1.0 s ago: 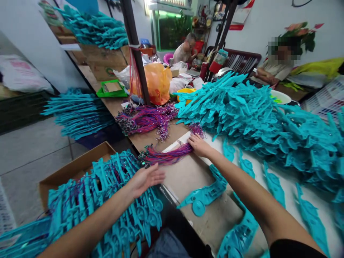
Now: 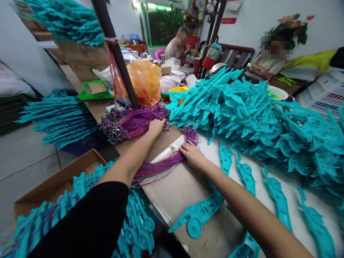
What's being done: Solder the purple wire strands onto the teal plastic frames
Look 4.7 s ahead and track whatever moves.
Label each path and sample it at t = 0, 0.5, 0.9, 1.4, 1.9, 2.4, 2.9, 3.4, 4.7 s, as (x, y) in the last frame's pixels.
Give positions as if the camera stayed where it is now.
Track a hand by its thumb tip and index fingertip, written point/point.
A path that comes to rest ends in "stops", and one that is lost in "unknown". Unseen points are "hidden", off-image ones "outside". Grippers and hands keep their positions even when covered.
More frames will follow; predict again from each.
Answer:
bundle of purple wires: (166, 164) (164, 162) (151, 156) (160, 150) (157, 144) (153, 142) (152, 143) (151, 145) (156, 146)
left hand: (162, 124)/(165, 121) (152, 178)/(156, 161) (129, 164)/(131, 159) (146, 161)/(143, 157) (141, 153)/(143, 145) (127, 142)/(129, 144) (130, 141)/(133, 142) (138, 142)/(139, 142) (150, 143)/(149, 143)
right hand: (184, 153)/(179, 149) (186, 149)/(182, 147) (181, 150)/(180, 149) (191, 135)/(190, 132) (194, 139)/(191, 133) (177, 144)/(173, 142) (164, 142)/(162, 139) (154, 135)/(155, 135) (166, 134)/(161, 130)

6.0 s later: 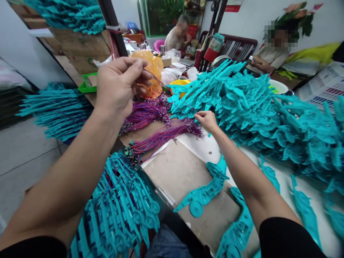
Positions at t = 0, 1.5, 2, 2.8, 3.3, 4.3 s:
purple wire strand: (169, 90) (202, 146) (206, 146) (211, 146) (229, 117) (191, 108)
left hand: (138, 58)/(143, 61) (189, 127)/(189, 128) (202, 143)/(200, 142) (193, 146)/(193, 143) (196, 122)/(202, 120) (179, 103)/(183, 100)
right hand: (193, 114)/(193, 117) (212, 135)/(213, 136) (208, 138)/(210, 140) (229, 136)/(227, 136) unknown

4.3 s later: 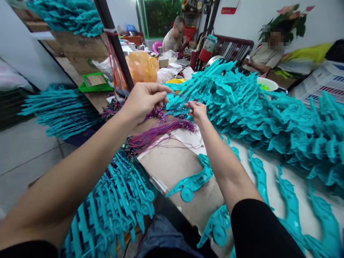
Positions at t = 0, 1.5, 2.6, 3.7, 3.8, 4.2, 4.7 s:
purple wire strand: (178, 100) (190, 163) (192, 173) stops
purple wire strand: hidden hidden hidden hidden hidden (145, 126) (162, 117)
left hand: (167, 94)/(170, 92) (162, 175)/(163, 172) (163, 181)/(163, 178) (149, 146)/(149, 148) (151, 152)/(151, 153) (145, 139)/(141, 132) (144, 122)/(145, 122)
right hand: (188, 98)/(188, 103) (218, 145)/(213, 144) (220, 148)/(215, 147) (158, 130)/(155, 129) (155, 132)/(154, 131) (153, 123)/(153, 125) (181, 111)/(180, 112)

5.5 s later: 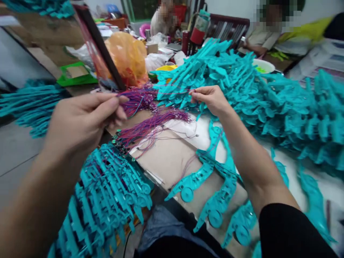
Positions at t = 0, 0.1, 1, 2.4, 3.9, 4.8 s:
purple wire strand: (159, 93) (180, 120) (223, 189) stops
purple wire strand: hidden hidden hidden (166, 96) (149, 98) (136, 111)
left hand: (122, 100)/(127, 102) (142, 135)/(145, 132) (159, 159)/(160, 155) (150, 102)/(148, 107) (121, 99)/(118, 107) (128, 114)/(124, 113)
right hand: (193, 92)/(192, 93) (217, 111)/(213, 109) (235, 144)/(227, 141) (180, 83)/(181, 88) (170, 93)/(171, 93) (138, 88)/(147, 99)

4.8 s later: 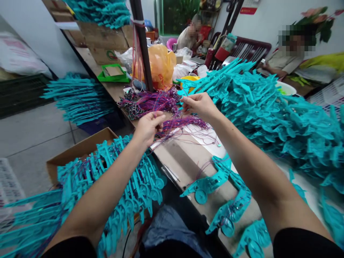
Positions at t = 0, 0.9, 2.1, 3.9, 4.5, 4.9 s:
purple wire strand: (173, 113) (182, 127) (188, 135) (292, 235) (269, 219) (266, 221)
left hand: (168, 115)/(162, 113) (182, 124)/(179, 125) (188, 134)/(183, 134) outside outside (234, 241)/(235, 229)
right hand: (179, 95)/(183, 105) (183, 126)/(182, 128) (192, 127)/(192, 130) unknown

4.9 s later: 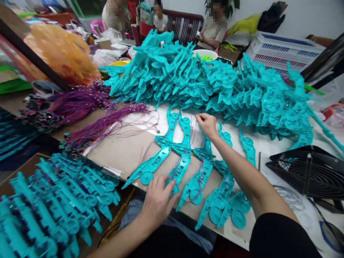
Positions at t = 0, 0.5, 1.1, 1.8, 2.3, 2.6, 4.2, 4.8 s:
purple wire strand: hidden hidden (124, 123) (123, 116) (68, 86) (51, 61) (216, 168) (227, 180)
left hand: (175, 191)/(176, 182) (168, 183)/(170, 181) (97, 119)/(97, 126) (100, 98)/(99, 101) (73, 62)/(89, 81) (41, 32)/(45, 34) (184, 205)/(192, 196) (218, 226)/(214, 225)
right hand: (197, 115)/(195, 117) (189, 117)/(188, 119) (151, 114)/(152, 117) (151, 126)/(157, 125) (71, 83)/(88, 94) (71, 73)/(84, 83) (243, 142)/(239, 143) (232, 146)/(227, 144)

